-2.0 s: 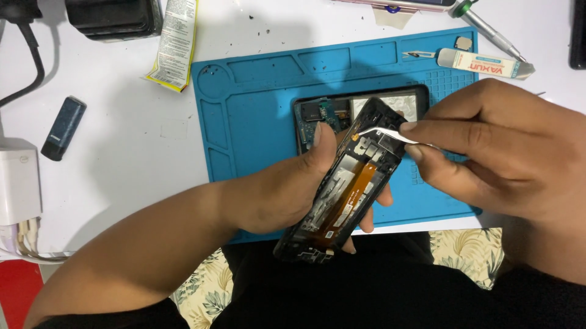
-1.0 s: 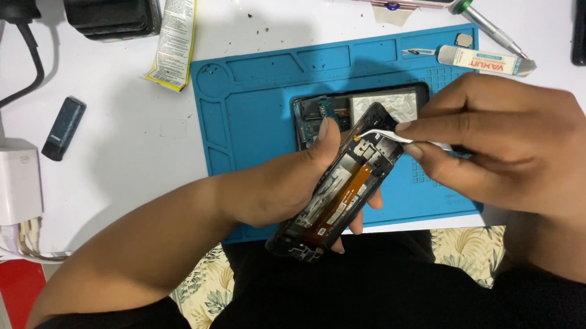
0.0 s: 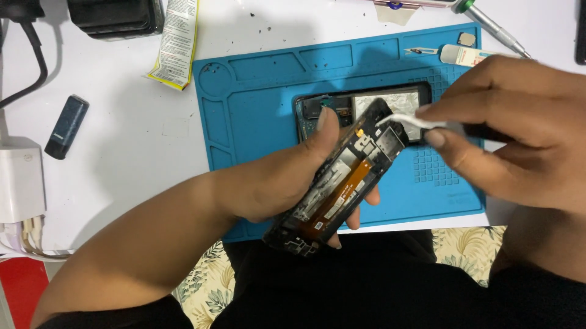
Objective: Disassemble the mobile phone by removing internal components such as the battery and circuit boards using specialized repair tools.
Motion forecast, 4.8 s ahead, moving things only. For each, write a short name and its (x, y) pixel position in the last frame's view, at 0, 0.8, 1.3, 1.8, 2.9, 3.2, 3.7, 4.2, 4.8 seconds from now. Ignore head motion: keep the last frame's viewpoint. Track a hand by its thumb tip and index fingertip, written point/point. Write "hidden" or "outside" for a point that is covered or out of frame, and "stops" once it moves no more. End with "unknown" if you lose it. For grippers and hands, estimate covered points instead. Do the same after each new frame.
phone display frame with orange flex cable: (336, 180) (336, 174) (334, 174) (331, 166) (346, 184) (349, 185) (296, 100) (285, 87) (336, 152)
curved metal tweezers: (455, 128) (433, 128) (388, 108) (430, 94) (434, 129) (421, 120) (453, 74) (467, 69) (450, 103)
left hand: (330, 119)/(383, 186) (322, 115)/(372, 188) (331, 128)/(368, 178) (314, 104)/(373, 179) (345, 136)/(385, 189) (353, 147)/(385, 175) (243, 44)/(331, 62) (224, 29)/(321, 43) (315, 115)/(380, 129)
right hand: (437, 144)/(422, 111) (422, 133)/(413, 107) (406, 134)/(403, 109) (443, 107)/(434, 73) (375, 120)/(379, 117) (376, 118)/(388, 132) (436, 83)/(449, 79) (452, 76)/(470, 90) (458, 114)/(444, 74)

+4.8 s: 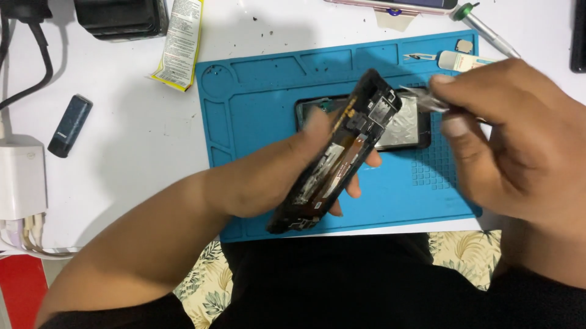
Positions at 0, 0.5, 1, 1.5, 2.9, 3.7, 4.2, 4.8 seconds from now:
phone display frame with orange flex cable: (337, 154) (339, 158) (346, 163) (347, 166) (341, 169) (344, 171) (344, 173) (345, 185)
curved metal tweezers: (449, 108) (470, 108) (553, 93) (509, 135) (507, 116) (520, 142) (515, 144) (517, 125)
left hand: (317, 117)/(380, 132) (354, 196)/(370, 84) (356, 205)/(376, 84) (364, 205)/(377, 87) (359, 200)/(385, 106) (361, 202)/(389, 105) (359, 206)/(377, 110) (364, 215)/(393, 126)
right hand: (456, 119)/(443, 80) (468, 125)/(511, 83) (564, 121)/(524, 91) (506, 151)/(496, 110) (446, 123)/(474, 92) (451, 139)/(467, 122) (445, 147)/(451, 126) (451, 141)/(460, 124)

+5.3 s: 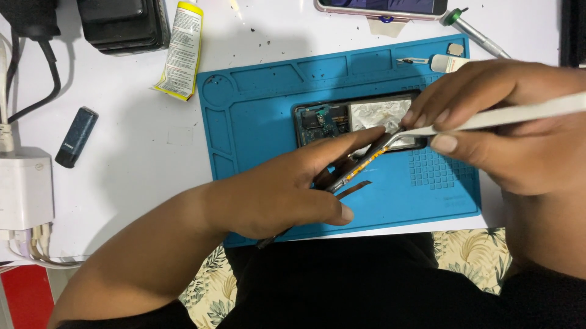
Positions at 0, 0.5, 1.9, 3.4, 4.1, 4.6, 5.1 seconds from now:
phone display frame with orange flex cable: (337, 183) (334, 185) (336, 166) stops
curved metal tweezers: (494, 117) (493, 120) (449, 152) (481, 138) (464, 153) (457, 152) (406, 215)
left hand: (355, 211)/(383, 126) (351, 213)/(391, 132) (353, 192)/(355, 90) (355, 199)/(362, 98) (359, 188)/(352, 84) (358, 189)/(350, 83) (356, 187)/(353, 87)
right hand: (435, 134)/(443, 120) (428, 141)/(452, 120) (385, 139)/(389, 136) (413, 134)/(416, 107) (428, 172)/(413, 149) (413, 171)/(416, 147) (397, 202)/(373, 167)

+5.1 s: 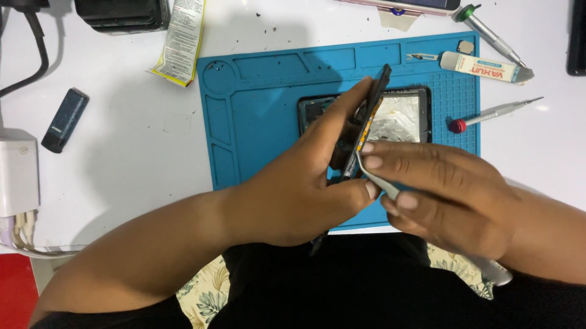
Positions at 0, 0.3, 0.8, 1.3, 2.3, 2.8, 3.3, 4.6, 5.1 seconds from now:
phone display frame with orange flex cable: (353, 160) (354, 164) (355, 163) (354, 163) (341, 146) (332, 125) (333, 123) (338, 133) (351, 153)
curved metal tweezers: (417, 212) (400, 206) (466, 180) (465, 189) (462, 105) (461, 79) (441, 72) (443, 86) (443, 86)
small scalpel blade: (422, 57) (422, 57) (422, 57) (422, 57) (422, 57) (422, 57) (424, 53) hidden (392, 161)
left hand: (371, 181)/(369, 77) (372, 189)/(378, 82) (377, 190)/(377, 77) (376, 188)/(373, 78) (368, 175)/(361, 63) (362, 150)/(352, 48) (358, 150)/(354, 50) (364, 164)/(360, 53) (376, 183)/(368, 66)
right hand: (407, 199)/(385, 161) (394, 210)/(383, 168) (440, 189)/(443, 163) (419, 189)/(427, 172) (546, 102)/(520, 109) (444, 86)/(455, 59) (439, 49)/(440, 51) (456, 32)/(454, 38) (419, 169)/(415, 152)

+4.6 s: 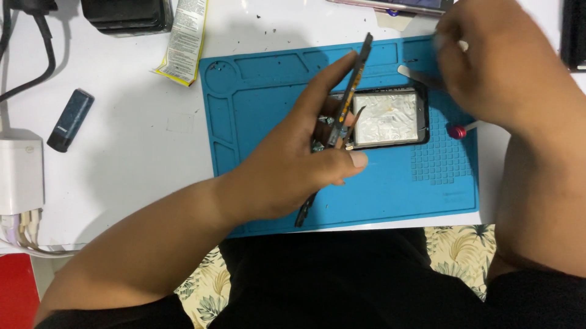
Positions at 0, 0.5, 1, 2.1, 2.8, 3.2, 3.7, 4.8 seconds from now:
phone display frame with orange flex cable: (336, 131) (348, 149) (353, 159) (351, 164) (351, 171) (355, 170) (362, 175) (349, 158)
small scalpel blade: hidden (376, 146) (371, 156) (370, 143) (373, 143) (377, 147) (383, 156) (369, 145)
left hand: (360, 159)/(356, 53) (372, 176)/(364, 66) (373, 190)/(364, 81) (373, 184)/(371, 97) (375, 183)/(383, 113) (379, 182)/(388, 101) (372, 169)/(389, 107) (354, 150)/(363, 91)
right hand: (448, 34)/(447, 40) (414, 165)/(408, 146) (409, 181)/(389, 161) (397, 168)/(381, 147) (389, 150)/(385, 151) (397, 166)/(386, 150) (398, 165)/(390, 163) (400, 166)/(374, 148)

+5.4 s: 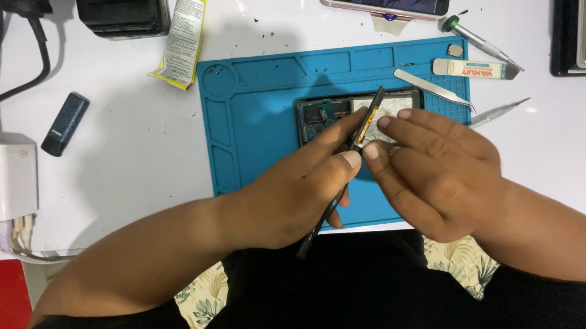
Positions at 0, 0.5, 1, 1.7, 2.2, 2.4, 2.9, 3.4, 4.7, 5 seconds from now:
phone display frame with orange flex cable: (343, 169) (342, 160) (346, 162) (347, 174) (348, 159) (348, 160) (351, 176) (346, 177) (363, 170) (365, 170)
small scalpel blade: (364, 150) (369, 150) (371, 149) (373, 150) (399, 134) (392, 135) (400, 130) (395, 132) stops
left hand: (354, 155)/(373, 106) (357, 159)/(352, 88) (358, 161)/(354, 93) (358, 162)/(373, 105) (359, 164)/(358, 87) (360, 164)/(359, 90) (361, 162)/(390, 122) (357, 162)/(389, 132) (369, 173)/(373, 100) (371, 174)/(370, 99)
right hand: (385, 159)/(369, 149) (388, 168)/(377, 148) (377, 153)/(375, 156) (386, 154)/(378, 157) (394, 135)/(415, 131) (390, 145)/(407, 132) (402, 134)/(414, 121) (397, 136)/(406, 126) (404, 140)/(414, 129) (401, 139)/(413, 133)

